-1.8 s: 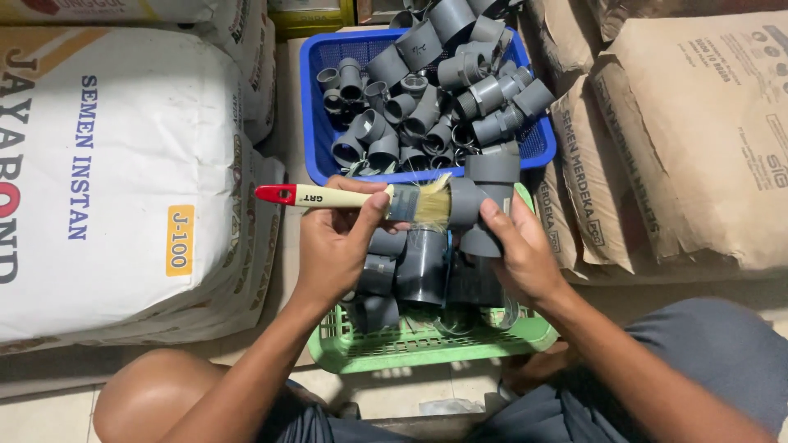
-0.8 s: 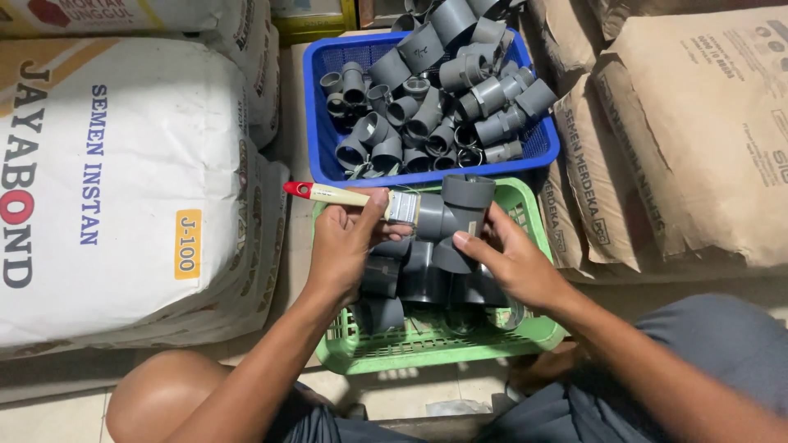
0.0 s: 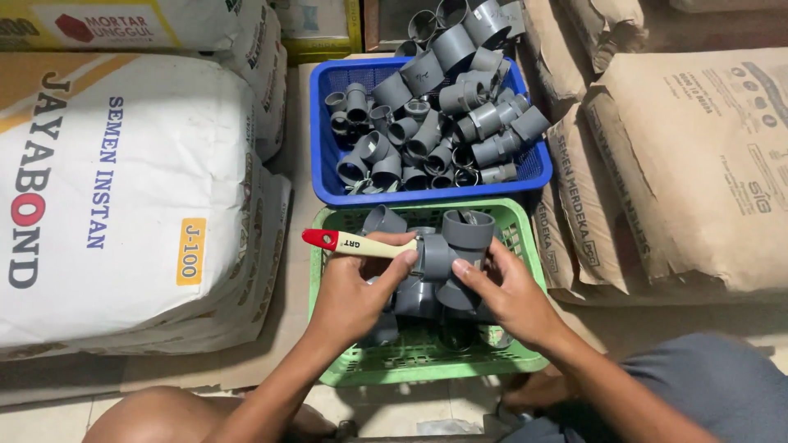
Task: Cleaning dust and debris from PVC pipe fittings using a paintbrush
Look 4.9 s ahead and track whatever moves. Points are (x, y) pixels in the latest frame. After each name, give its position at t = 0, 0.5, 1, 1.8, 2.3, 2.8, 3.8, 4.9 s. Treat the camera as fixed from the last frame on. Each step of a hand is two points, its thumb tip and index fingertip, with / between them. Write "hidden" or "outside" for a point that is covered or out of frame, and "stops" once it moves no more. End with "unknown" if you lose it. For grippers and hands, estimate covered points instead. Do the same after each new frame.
paintbrush with cream and red handle: (384, 250) (374, 253) (369, 258) (375, 258) (374, 247) (384, 256) (410, 282) (396, 281)
left hand: (412, 260)/(410, 239) (400, 253)/(402, 236) (388, 258)/(391, 243) (401, 263)/(404, 245) (396, 255)/(401, 237) (413, 268)/(419, 247) (421, 275)/(439, 269) (416, 261)/(431, 255)
right hand: (459, 270)/(453, 241) (469, 270)/(459, 243) (459, 271)/(452, 258) (460, 259)/(449, 245) (463, 255)/(450, 245) (466, 255)/(450, 247) (475, 242)/(457, 245) (470, 246)/(451, 245)

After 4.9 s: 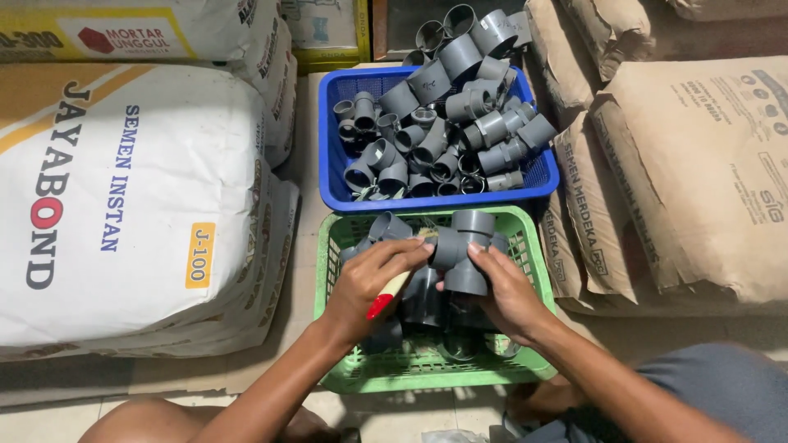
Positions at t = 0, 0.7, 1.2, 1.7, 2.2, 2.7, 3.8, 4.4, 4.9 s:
paintbrush with cream and red handle: (399, 278) (369, 223) (360, 216) (380, 232) (378, 222) (379, 225) (403, 240) (388, 223) (386, 224)
gray PVC tee fitting: (465, 251) (457, 252) (455, 252) (456, 247) (459, 247) (465, 254) (471, 247) (473, 245) (477, 232)
left hand: (419, 259)/(433, 253) (389, 226)/(395, 211) (379, 213)/(383, 200) (404, 234)/(407, 220) (401, 227)/(404, 215) (403, 226)/(404, 212) (425, 251)/(429, 234) (413, 231)/(419, 217) (411, 228)/(416, 214)
right hand: (474, 246)/(455, 245) (455, 260)/(454, 241) (455, 259)/(450, 243) (465, 252)/(455, 238) (470, 256)/(459, 240) (446, 279)/(458, 239) (464, 271)/(468, 224) (463, 270)/(470, 223) (502, 224)/(486, 230)

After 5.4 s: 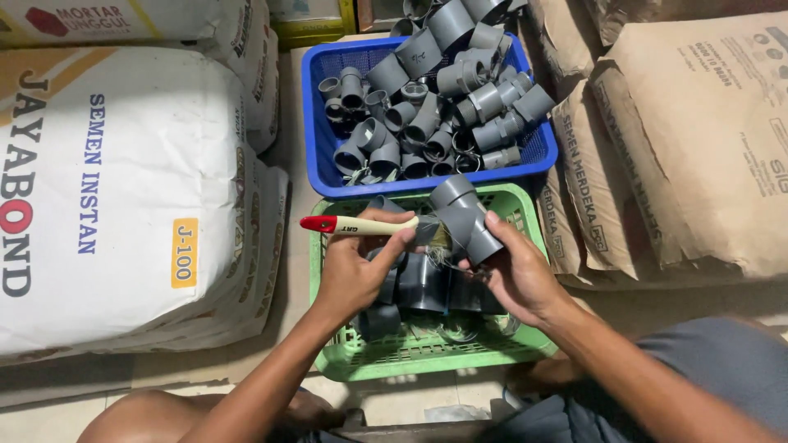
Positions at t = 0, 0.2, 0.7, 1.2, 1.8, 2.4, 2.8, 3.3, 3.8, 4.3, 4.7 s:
paintbrush with cream and red handle: (384, 228) (383, 229) (384, 237) (384, 232) (351, 267) (382, 231) (381, 229) (376, 227) (371, 217) (345, 209) (374, 224)
gray PVC tee fitting: (464, 219) (461, 221) (462, 217) (477, 220) (453, 233) (486, 224) (475, 228) (473, 231) (486, 222) (466, 223) (465, 226)
left hand: (414, 234)/(415, 215) (413, 234)/(412, 213) (418, 236)/(424, 217) (405, 228)/(427, 221) (383, 269)/(385, 263) (414, 236)/(420, 223) (408, 232)/(416, 223) (401, 234)/(403, 230) (399, 221)/(401, 209) (378, 205)/(377, 194) (408, 227)/(407, 212)
right hand: (490, 205)/(466, 223) (488, 208)/(464, 226) (491, 211)/(459, 224) (504, 225)/(474, 224) (485, 240)/(453, 237) (514, 234)/(483, 218) (506, 236)/(479, 222) (502, 232)/(485, 225) (509, 224)/(487, 217) (482, 231)/(474, 210) (485, 230)/(471, 212)

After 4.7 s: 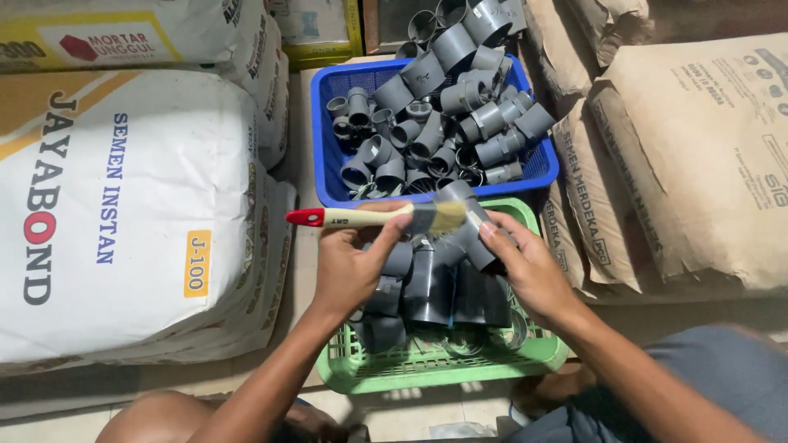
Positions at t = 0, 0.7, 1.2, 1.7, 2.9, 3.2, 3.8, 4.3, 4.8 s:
paintbrush with cream and red handle: (378, 219) (383, 214) (369, 206) (369, 205) (360, 202) (325, 189) (374, 216) (431, 269) (423, 269)
gray PVC tee fitting: (465, 225) (463, 230) (466, 237) (466, 224) (451, 233) (455, 220) (470, 220) (493, 198) (488, 210)
left hand: (410, 222)/(409, 208) (405, 214)/(409, 204) (395, 209)/(398, 198) (393, 207)/(397, 198) (388, 204)/(393, 197) (353, 183)/(361, 179) (404, 214)/(404, 204) (453, 260)/(457, 255) (450, 259)/(455, 251)
right hand: (484, 228)/(471, 212) (480, 231)/(467, 216) (456, 258)/(462, 212) (463, 253)/(469, 201) (455, 257)/(457, 210) (465, 250)/(480, 203) (500, 201)/(465, 223) (512, 210)/(477, 219) (493, 222)/(467, 226)

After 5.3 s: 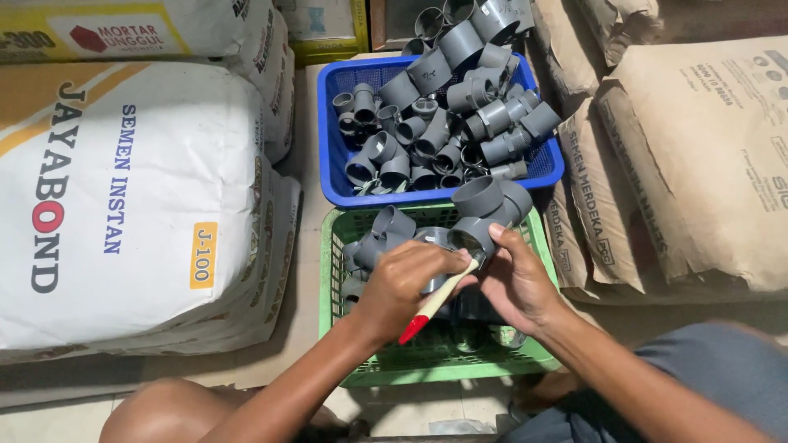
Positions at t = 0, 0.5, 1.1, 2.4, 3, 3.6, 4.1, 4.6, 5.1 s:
paintbrush with cream and red handle: (443, 293) (429, 275) (416, 265) (400, 238) (407, 237) (414, 253) (393, 226) (400, 226) (406, 233)
gray PVC tee fitting: (490, 214) (504, 203) (515, 201) (500, 213) (498, 217) (503, 213) (496, 211) (465, 234) (494, 211)
left hand: (467, 277)/(467, 268) (457, 250)/(451, 250) (445, 240)/(438, 240) (436, 239)/(428, 227) (444, 241)/(435, 227) (445, 239)/(442, 233) (428, 228)/(417, 215) (431, 232)/(423, 216) (437, 235)/(430, 224)
right hand: (498, 225)/(466, 226) (501, 216)/(476, 218) (505, 213)/(487, 218) (494, 222)/(478, 231) (489, 222)/(478, 239) (504, 217)/(480, 230) (504, 217)/(483, 227) (462, 250)/(456, 243) (490, 220)/(478, 218)

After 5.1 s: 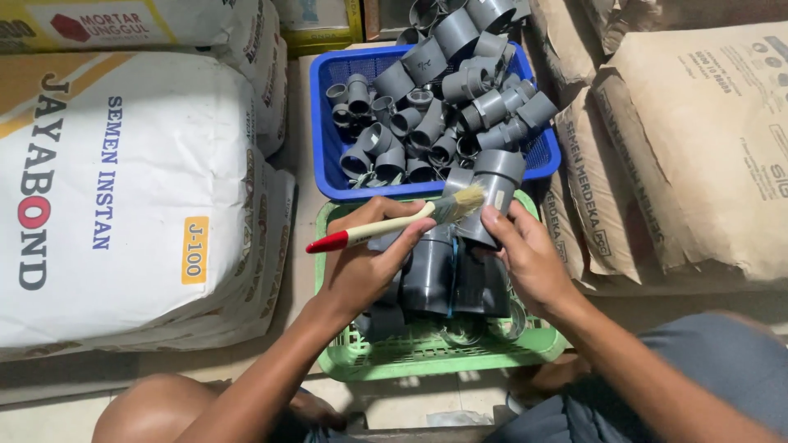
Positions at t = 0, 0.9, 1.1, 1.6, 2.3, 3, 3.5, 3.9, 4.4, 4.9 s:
paintbrush with cream and red handle: (398, 223) (389, 213) (400, 221) (387, 214) (385, 213) (388, 215) (387, 212) (372, 201) (386, 210) (381, 206)
gray PVC tee fitting: (488, 198) (459, 228) (489, 196) (464, 224) (473, 216) (507, 188) (474, 209) (489, 195) (502, 189) (461, 228)
left hand: (430, 224)/(423, 212) (420, 218)/(415, 204) (427, 223)/(422, 213) (421, 217)/(413, 201) (419, 218)/(414, 205) (418, 219)/(413, 204) (424, 215)/(417, 204) (409, 197)/(397, 186) (414, 206)/(405, 198) (415, 205)/(405, 198)
right hand: (484, 208)/(472, 206) (455, 250)/(453, 237) (496, 202)/(476, 202) (459, 243)/(455, 238) (478, 218)/(460, 225) (530, 182)/(504, 189) (486, 228)/(471, 222) (504, 202)/(481, 208) (528, 193)/(496, 195) (458, 244)/(452, 232)

